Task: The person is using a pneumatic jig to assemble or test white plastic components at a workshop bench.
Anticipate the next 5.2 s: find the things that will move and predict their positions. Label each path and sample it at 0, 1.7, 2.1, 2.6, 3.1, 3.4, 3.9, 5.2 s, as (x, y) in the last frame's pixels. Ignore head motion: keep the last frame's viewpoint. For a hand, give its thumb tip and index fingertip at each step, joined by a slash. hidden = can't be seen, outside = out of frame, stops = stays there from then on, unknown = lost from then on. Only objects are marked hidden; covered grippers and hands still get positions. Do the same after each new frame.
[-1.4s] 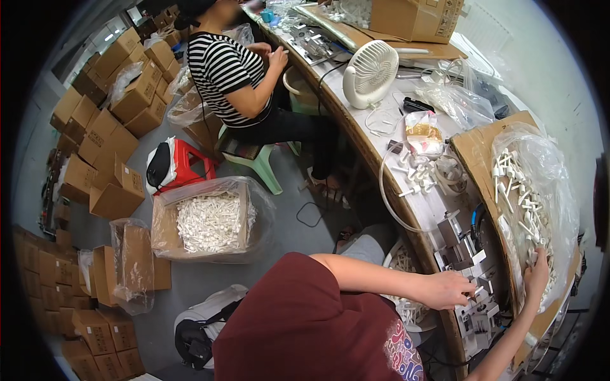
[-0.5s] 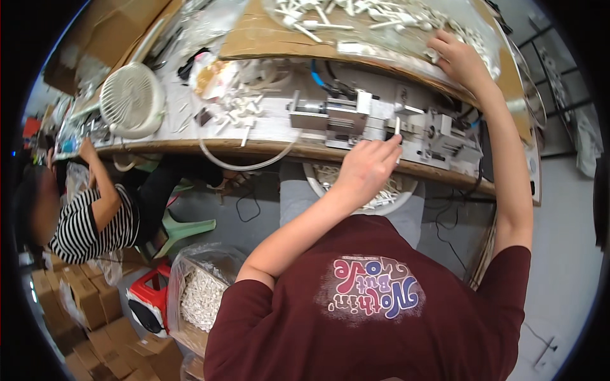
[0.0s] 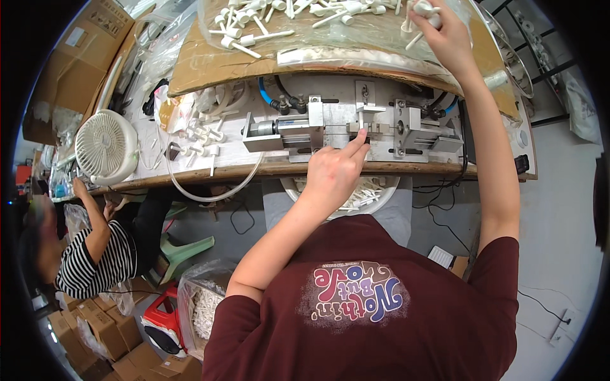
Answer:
white plastic capped stem: hidden (405, 161) (360, 141) (359, 131) (360, 125) (361, 122) (361, 141) hidden
white plastic capped stem: hidden (418, 151) (417, 156) (407, 168) (403, 170) (400, 171) (392, 171) hidden
white plastic capped stem: hidden (413, 178) (408, 172) (411, 183) (407, 186) (403, 186) (399, 186) (384, 126)
left hand: (359, 162)/(364, 148) (368, 171)/(368, 151) (362, 172)/(363, 152) (352, 173)/(371, 157) (352, 165)/(364, 149) (359, 165)/(364, 150) (375, 192)/(383, 172) (383, 164)/(383, 141)
right hand: (416, 20)/(421, 6) (407, 169)/(409, 157) (409, 149)/(410, 144) (411, 154)/(408, 150) (405, 157)/(403, 154) (402, 157)/(399, 154) (399, 155)/(389, 144) (388, 151)/(385, 126)

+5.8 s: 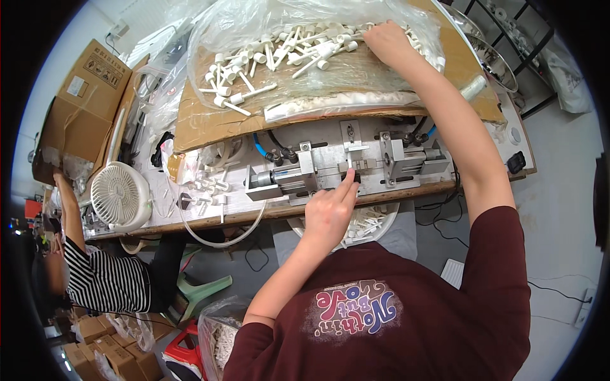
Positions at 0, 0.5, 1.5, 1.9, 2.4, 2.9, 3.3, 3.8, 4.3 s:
white plastic capped stem: hidden (371, 62) (354, 208) (344, 181) (342, 180) (348, 157) (346, 157) hidden hidden
white plastic capped stem: hidden hidden hidden hidden hidden hidden (393, 79) (362, 175) (347, 163)
white plastic capped stem: hidden hidden hidden hidden hidden hidden (382, 75) (387, 161) (391, 187)
white plastic capped stem: hidden hidden hidden hidden hidden hidden (376, 91) (389, 172) (384, 209)
left hand: (351, 201)/(354, 187) (356, 195)/(353, 178) (344, 185)/(335, 210) (331, 184)/(333, 184) (345, 207)/(345, 191) (351, 198)/(352, 185) (353, 199)/(352, 184) (365, 202)/(362, 183) (353, 198)/(354, 183)
right hand: (378, 43)/(376, 40) (375, 63)/(371, 55) (369, 211)/(369, 210) (357, 183)/(360, 179) (319, 59)/(314, 44) (347, 70)/(347, 64) (381, 65)/(376, 74) (375, 163)/(365, 168) (388, 172)/(386, 190)

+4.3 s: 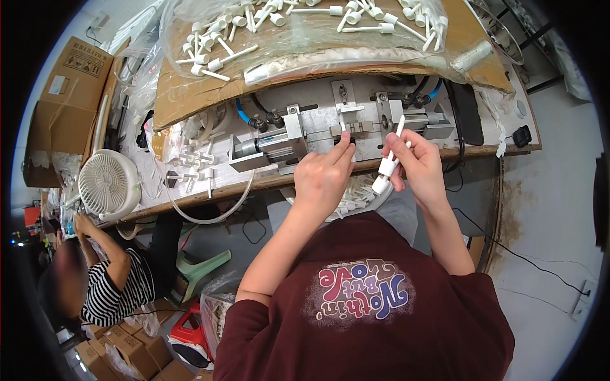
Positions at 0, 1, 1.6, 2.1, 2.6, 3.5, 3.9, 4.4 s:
white plastic capped stem: (392, 152) (343, 127) (347, 139) hidden hidden hidden hidden hidden
white plastic capped stem: (385, 177) (382, 180) (359, 149) (344, 125) (342, 123) hidden hidden hidden
white plastic capped stem: hidden hidden hidden hidden hidden (342, 151) (344, 131) (343, 128)
white plastic capped stem: hidden hidden hidden hidden (362, 8) (375, 120) (382, 131) (381, 151)
white plastic capped stem: hidden hidden hidden hidden hidden (416, 122) (423, 136) (421, 153)
white plastic capped stem: hidden hidden hidden hidden hidden (408, 101) (419, 112) (416, 129)
white plastic capped stem: hidden hidden hidden hidden hidden (407, 120) (415, 134) (414, 150)
left hand: (350, 164)/(351, 147) (347, 165)/(350, 150) (359, 185)/(361, 161) (348, 166)/(351, 150) (348, 164)/(349, 149) (350, 183)/(344, 156) (351, 166)/(352, 150) (352, 164)/(350, 148)
right hand: (389, 136)/(386, 155) (388, 165)/(383, 144) (380, 114)/(380, 93) (367, 20)/(349, 9) (374, 1)/outside (400, 110)/(389, 105) (410, 124)/(400, 118) (405, 144)/(398, 136)

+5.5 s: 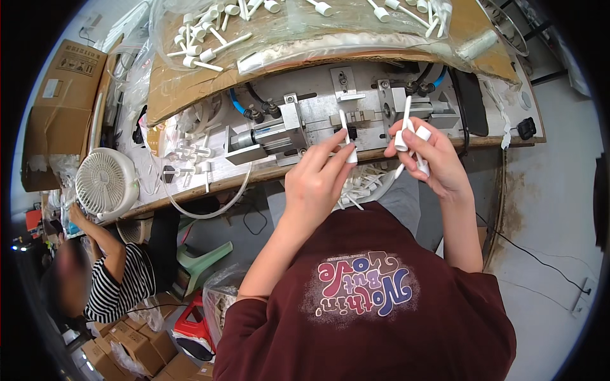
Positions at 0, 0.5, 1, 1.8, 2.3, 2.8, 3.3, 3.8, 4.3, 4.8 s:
white plastic capped stem: (347, 136) (343, 116) hidden hidden hidden hidden hidden hidden hidden hidden
white plastic capped stem: (404, 128) (390, 139) (350, 135) (346, 133) hidden hidden hidden hidden hidden hidden
white plastic capped stem: (413, 138) (402, 150) (399, 146) (395, 169) (347, 132) (343, 116) hidden hidden hidden hidden
white plastic capped stem: (416, 148) (413, 156) (412, 151) (416, 150) (413, 146) (400, 141) (348, 123) (341, 112) hidden hidden
white plastic capped stem: (319, 7) (319, 7) (319, 7) (319, 7) (319, 7) (319, 7) (319, 7) (337, 18) (345, 119) (351, 155)
left hand: (349, 163)/(349, 145) (349, 156)/(349, 141) (354, 162)/(354, 141) (381, 192)/(386, 165) (348, 162)/(350, 148) (348, 157)/(349, 142) (332, 34)/(323, 21) (350, 30)/(338, 14) (348, 152)/(343, 131) (352, 184)/(351, 166)
right hand: (404, 131)/(392, 132) (383, 163)/(391, 158) (387, 144)/(385, 152) (400, 130)/(384, 155) (397, 136)/(390, 130) (390, 161)/(393, 140) (360, 162)/(356, 151) (351, 154)/(355, 147) outside (388, 15)/outside

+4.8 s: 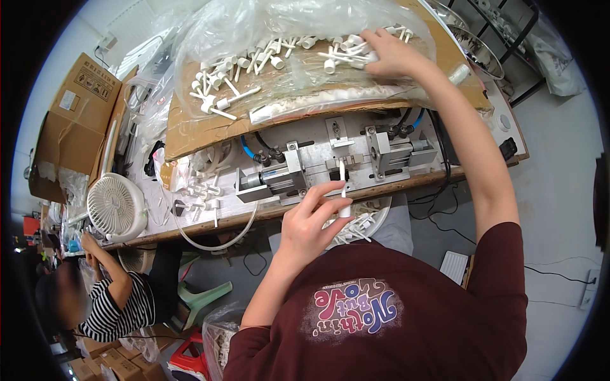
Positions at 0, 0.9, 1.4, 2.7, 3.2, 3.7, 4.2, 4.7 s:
white plastic capped stem: (343, 190) (337, 156) hidden hidden hidden hidden hidden hidden
white plastic capped stem: hidden (375, 46) (324, 149) (336, 157) hidden hidden hidden hidden
white plastic capped stem: hidden hidden hidden (354, 107) (339, 171) (338, 162) hidden hidden
white plastic capped stem: hidden hidden hidden (368, 102) (382, 172) (375, 185) (338, 169) (338, 162)
white plastic capped stem: hidden hidden hidden (375, 119) (386, 199) (376, 209) (389, 204) (375, 198)
left hand: (346, 218)/(345, 202) (344, 196)/(344, 182) (352, 175)/(345, 158) (338, 168)/(330, 141) (344, 202)/(345, 185) (354, 202)/(350, 183) (345, 202)/(344, 185) (352, 204)/(350, 181)
right hand: (374, 65)/(365, 38) (372, 50)/(374, 47) (349, 166)/(338, 145) (373, 103)/(368, 97) (375, 168)/(367, 152) (379, 182)/(368, 163) (379, 175)/(376, 160) (377, 173)/(375, 158)

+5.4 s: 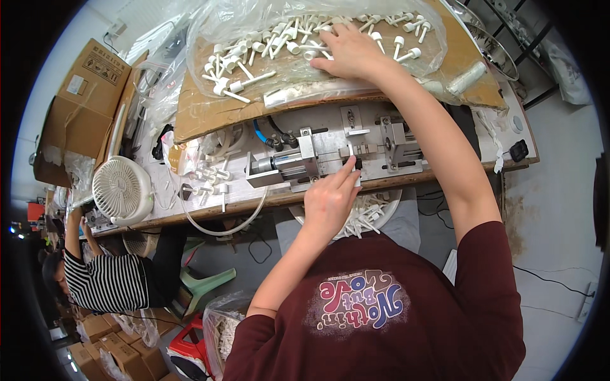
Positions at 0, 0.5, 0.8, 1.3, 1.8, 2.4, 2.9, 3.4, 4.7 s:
white plastic capped stem: hidden (321, 63) (333, 16) (344, 164) (350, 152) (352, 163) hidden hidden hidden
white plastic capped stem: hidden hidden hidden (382, 146) (404, 172) (387, 195) (351, 152) (352, 158) hidden
white plastic capped stem: hidden hidden hidden hidden (405, 205) (391, 220) (380, 188) (388, 171) (351, 149)
white plastic capped stem: hidden hidden hidden hidden (405, 143) (391, 166) (410, 179) (415, 181) (399, 177)
left hand: (356, 188)/(356, 174) (354, 184)/(355, 171) (355, 184)/(356, 168) (349, 189)/(346, 162) (353, 189)/(356, 173) (383, 215)/(385, 192) (354, 187)/(357, 172) (373, 197)/(369, 182) (361, 189)/(360, 170)
right hand: (317, 56)/(320, 30) (337, 60)/(335, 51) (351, 35)/(350, 23) (384, 153)/(380, 141) (406, 143)/(399, 165) (385, 163)/(378, 174) (401, 169)/(387, 157) (408, 167)/(396, 164) (402, 162)/(390, 168)

